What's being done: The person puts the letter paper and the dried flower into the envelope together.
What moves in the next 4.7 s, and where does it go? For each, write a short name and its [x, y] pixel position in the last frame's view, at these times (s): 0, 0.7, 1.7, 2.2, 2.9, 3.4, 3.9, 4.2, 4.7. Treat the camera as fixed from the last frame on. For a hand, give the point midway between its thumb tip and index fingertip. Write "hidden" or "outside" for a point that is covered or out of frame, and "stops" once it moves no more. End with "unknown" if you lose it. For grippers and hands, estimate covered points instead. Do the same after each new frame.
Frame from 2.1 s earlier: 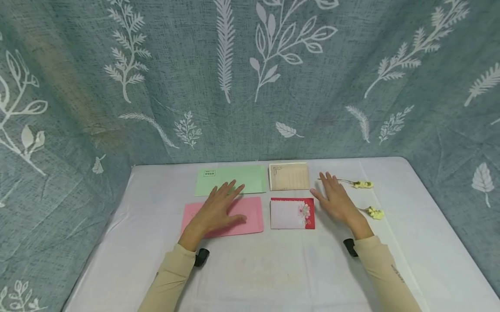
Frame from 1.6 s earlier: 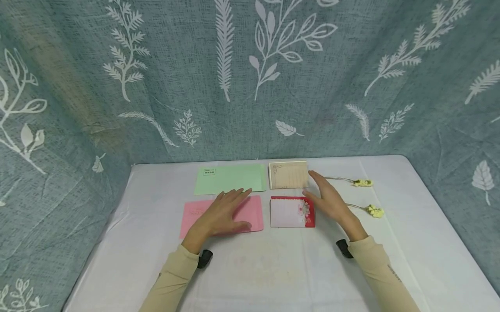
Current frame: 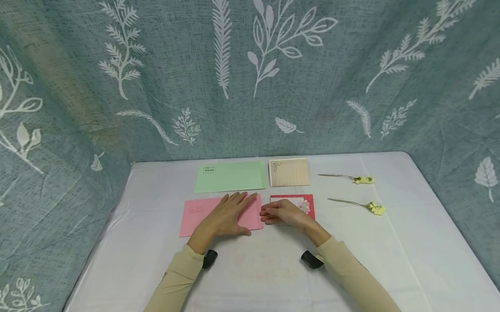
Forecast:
right hand: [253, 208] [248, 211] [247, 207] [259, 205] [304, 195] [301, 207] [302, 203] [303, 200] [299, 196]

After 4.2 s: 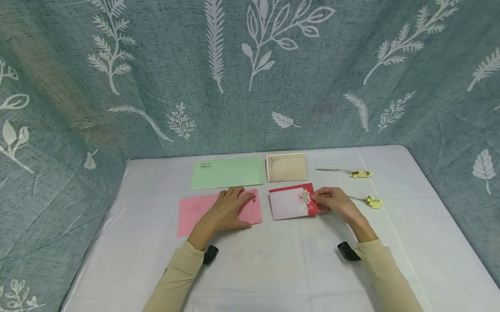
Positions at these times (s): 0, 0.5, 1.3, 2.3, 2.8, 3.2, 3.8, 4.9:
red floral letter paper: [293, 201] [288, 198] [278, 205] [270, 206] [266, 206] [263, 206] [258, 207] hidden
right hand: [301, 196] [297, 192] [286, 199] [276, 200] [267, 200] [261, 202] [249, 205] [245, 205]

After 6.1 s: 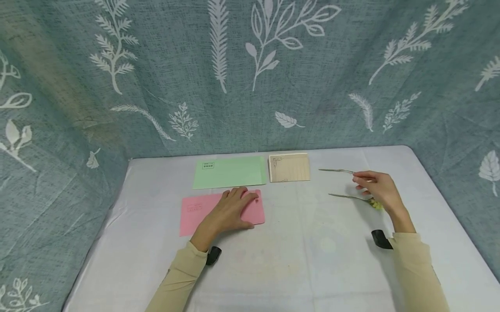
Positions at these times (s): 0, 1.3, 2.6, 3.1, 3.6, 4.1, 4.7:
yellow dried flower: [375, 203] [375, 203] [372, 204] [363, 200] [348, 200] [329, 199] [306, 200]
right hand: [340, 175] [364, 201] [360, 204] [354, 200] [341, 199] [322, 197] [299, 197]

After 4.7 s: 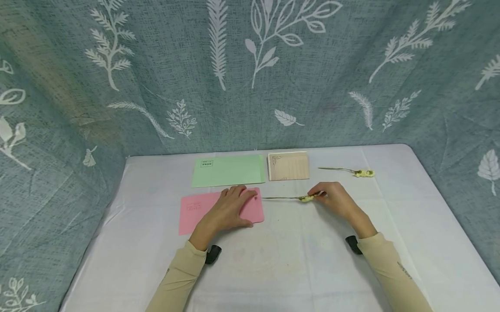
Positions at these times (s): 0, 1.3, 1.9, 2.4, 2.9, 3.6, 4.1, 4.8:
yellow dried flower: [305, 198] [278, 198] [272, 199] [269, 199] [263, 199] [259, 201] [257, 200] hidden
right hand: [298, 196] [273, 195] [268, 196] [264, 195] [258, 194] [250, 194] [249, 193] [244, 193]

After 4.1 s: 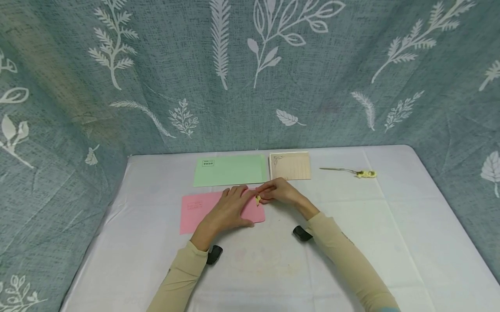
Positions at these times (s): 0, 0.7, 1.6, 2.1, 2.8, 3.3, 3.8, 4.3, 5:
left hand: [247, 206] [247, 207] [247, 207] [251, 182] [252, 169] stops
right hand: [250, 192] [245, 192] [251, 187] [256, 166] [255, 161] [255, 162] [253, 161] [270, 155] [293, 165]

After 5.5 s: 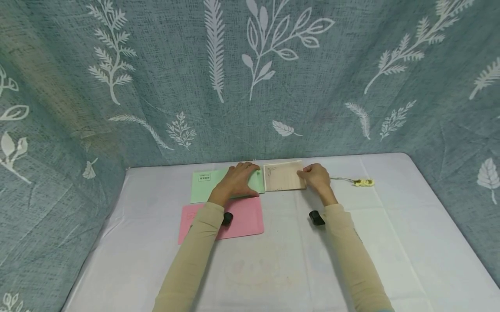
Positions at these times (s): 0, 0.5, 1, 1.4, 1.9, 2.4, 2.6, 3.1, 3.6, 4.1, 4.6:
beige lined letter paper: [284, 176] [286, 173] [283, 171] [281, 177] [280, 180] [278, 176] [276, 176] [273, 177] [268, 179] [264, 180] [260, 181]
right hand: [290, 173] [291, 167] [291, 167] [287, 172] [286, 172] [283, 170] [281, 170] [277, 172] [268, 175] [260, 176] [254, 176]

